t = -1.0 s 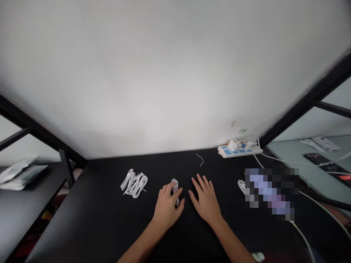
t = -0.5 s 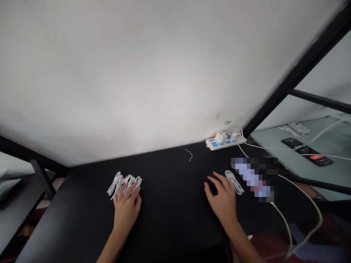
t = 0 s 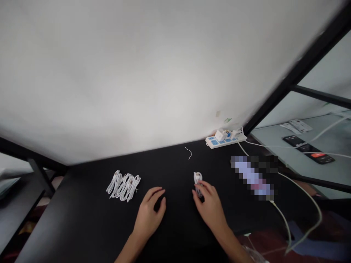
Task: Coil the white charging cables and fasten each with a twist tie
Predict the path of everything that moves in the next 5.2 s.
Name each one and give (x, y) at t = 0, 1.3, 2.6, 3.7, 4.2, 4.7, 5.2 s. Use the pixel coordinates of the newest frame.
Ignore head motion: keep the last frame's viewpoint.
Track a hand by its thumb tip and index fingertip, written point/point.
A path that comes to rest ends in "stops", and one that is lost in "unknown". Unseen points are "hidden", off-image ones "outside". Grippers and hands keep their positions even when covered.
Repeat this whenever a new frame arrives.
white charging cable: (198, 183) (163, 192) (162, 196) (163, 192) (165, 193) (156, 200) (160, 198)
left hand: (162, 198)/(165, 190) (167, 193)/(167, 182) (165, 194)/(164, 188) (165, 197)/(165, 197) (164, 188)/(165, 182) (147, 182)/(145, 174) (160, 189)/(163, 186)
right hand: (197, 190)/(195, 185) (168, 195)/(167, 195) (168, 199)/(174, 201) (170, 194)/(166, 196) (172, 195)/(170, 196) (186, 184)/(184, 182) (172, 190)/(173, 190)

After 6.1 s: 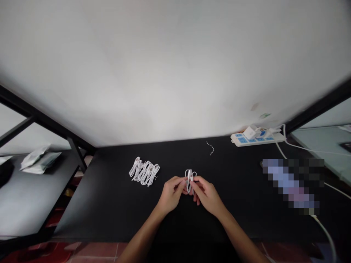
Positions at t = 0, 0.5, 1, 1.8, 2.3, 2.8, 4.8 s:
white charging cable: (189, 182) (189, 185) (189, 185) (191, 183) (190, 183) (215, 181) (190, 203)
left hand: (186, 182)/(190, 180) (190, 182)/(188, 181) (189, 182)/(189, 177) (187, 184)/(190, 184) (187, 183)/(189, 182) (135, 174)/(137, 170) (111, 168)/(111, 168)
right hand: (191, 183)/(188, 183) (191, 181)/(189, 182) (191, 182)/(189, 182) (191, 185)/(190, 187) (192, 184)/(190, 185) (258, 169)/(261, 165) (298, 184)/(311, 181)

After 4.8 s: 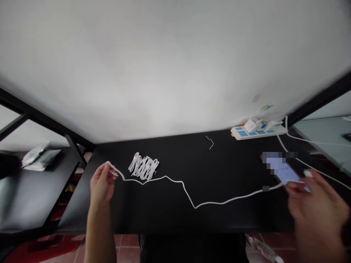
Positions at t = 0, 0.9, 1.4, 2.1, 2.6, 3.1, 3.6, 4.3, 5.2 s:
white charging cable: (189, 197) (182, 194) (180, 194) (183, 186) (182, 187) (184, 186) (188, 188) (186, 187) (181, 183)
left hand: (110, 164)/(110, 164) (170, 182)/(175, 182) (163, 180)/(163, 168) (165, 174)/(163, 169) (162, 177)/(160, 169) (168, 174)/(168, 168) (175, 185)/(178, 170) (176, 193)/(183, 185) (177, 193)/(177, 172)
right hand: (299, 176)/(311, 173) (213, 168)/(212, 162) (219, 162)/(218, 164) (233, 167)/(231, 162) (226, 166)/(225, 162) (224, 168)/(223, 164) (222, 166)/(223, 160) (188, 190)/(181, 188) (186, 188)/(180, 187)

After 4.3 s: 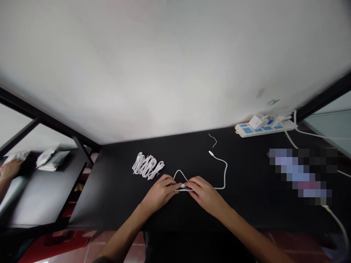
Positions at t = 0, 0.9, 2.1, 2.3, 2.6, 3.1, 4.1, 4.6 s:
white charging cable: (188, 186) (183, 182) (187, 181) (187, 181) (179, 182) (173, 183) (173, 182) (174, 189)
left hand: (178, 192)/(185, 184) (179, 191)/(179, 171) (177, 179)/(177, 177) (183, 179)/(180, 175) (181, 171)/(181, 167) (177, 172)/(181, 171) (181, 177)/(181, 173) (175, 180)/(180, 179)
right hand: (190, 188)/(183, 187) (187, 186)/(182, 185) (192, 179)/(191, 180) (194, 181)/(190, 180) (186, 192)/(178, 181) (191, 186)/(190, 189) (198, 199)/(201, 204) (191, 186)/(189, 188)

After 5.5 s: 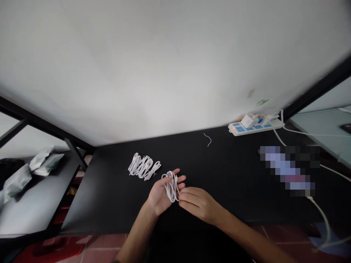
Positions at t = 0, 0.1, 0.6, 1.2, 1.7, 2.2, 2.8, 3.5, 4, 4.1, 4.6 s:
white charging cable: (172, 186) (170, 184) (174, 178) (174, 180) (173, 178) (180, 184) (188, 183) (189, 177) (187, 170) (185, 168) (183, 164)
white twist tie: (210, 139) (210, 139) (210, 139) (210, 139) (210, 139) (210, 139) (210, 139) (210, 139) (208, 139) (206, 139) (178, 164)
left hand: (174, 177)/(179, 171) (173, 174)/(175, 167) (171, 167)/(178, 170) (165, 169)/(170, 174) (169, 171)/(172, 168) (185, 182)/(185, 180) (188, 186)/(190, 176) (191, 182)/(188, 175) (185, 172)/(186, 175) (183, 170)/(185, 174) (179, 160)/(184, 171)
right hand: (182, 200)/(180, 209) (183, 200)/(178, 208) (178, 185)/(174, 177) (179, 189)/(176, 174) (181, 186)/(177, 194) (183, 186)/(191, 201) (189, 171)/(190, 182) (190, 166)/(191, 176) (208, 138)/(211, 138) (207, 137)/(208, 140) (185, 165)/(181, 167)

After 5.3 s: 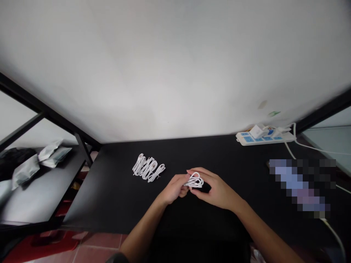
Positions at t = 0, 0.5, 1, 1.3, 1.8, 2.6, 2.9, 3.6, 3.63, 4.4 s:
white charging cable: (193, 181) (194, 179) (190, 175) (189, 176) (187, 179) (189, 188) (183, 188) (188, 200) (188, 200) (192, 184)
white twist tie: (187, 184) hidden hidden hidden (190, 180) (188, 184) (187, 186) (191, 192) (191, 193) (194, 185)
left hand: (190, 173)/(188, 186) (187, 174)/(193, 176) (191, 178)/(194, 175) (188, 178)/(192, 177) (189, 174)/(191, 181) (186, 186)/(190, 183) (188, 185)/(190, 182) (187, 200)/(192, 205) (187, 202)/(192, 206) (186, 187)/(196, 186)
right hand: (194, 188)/(187, 172) (197, 182)/(190, 182) (195, 181)/(188, 185) (190, 180)/(192, 188) (198, 184)/(191, 178) (191, 183)/(193, 190) (196, 190)/(188, 186) (190, 193)/(196, 201) (190, 195)/(197, 201) (204, 175)/(204, 171)

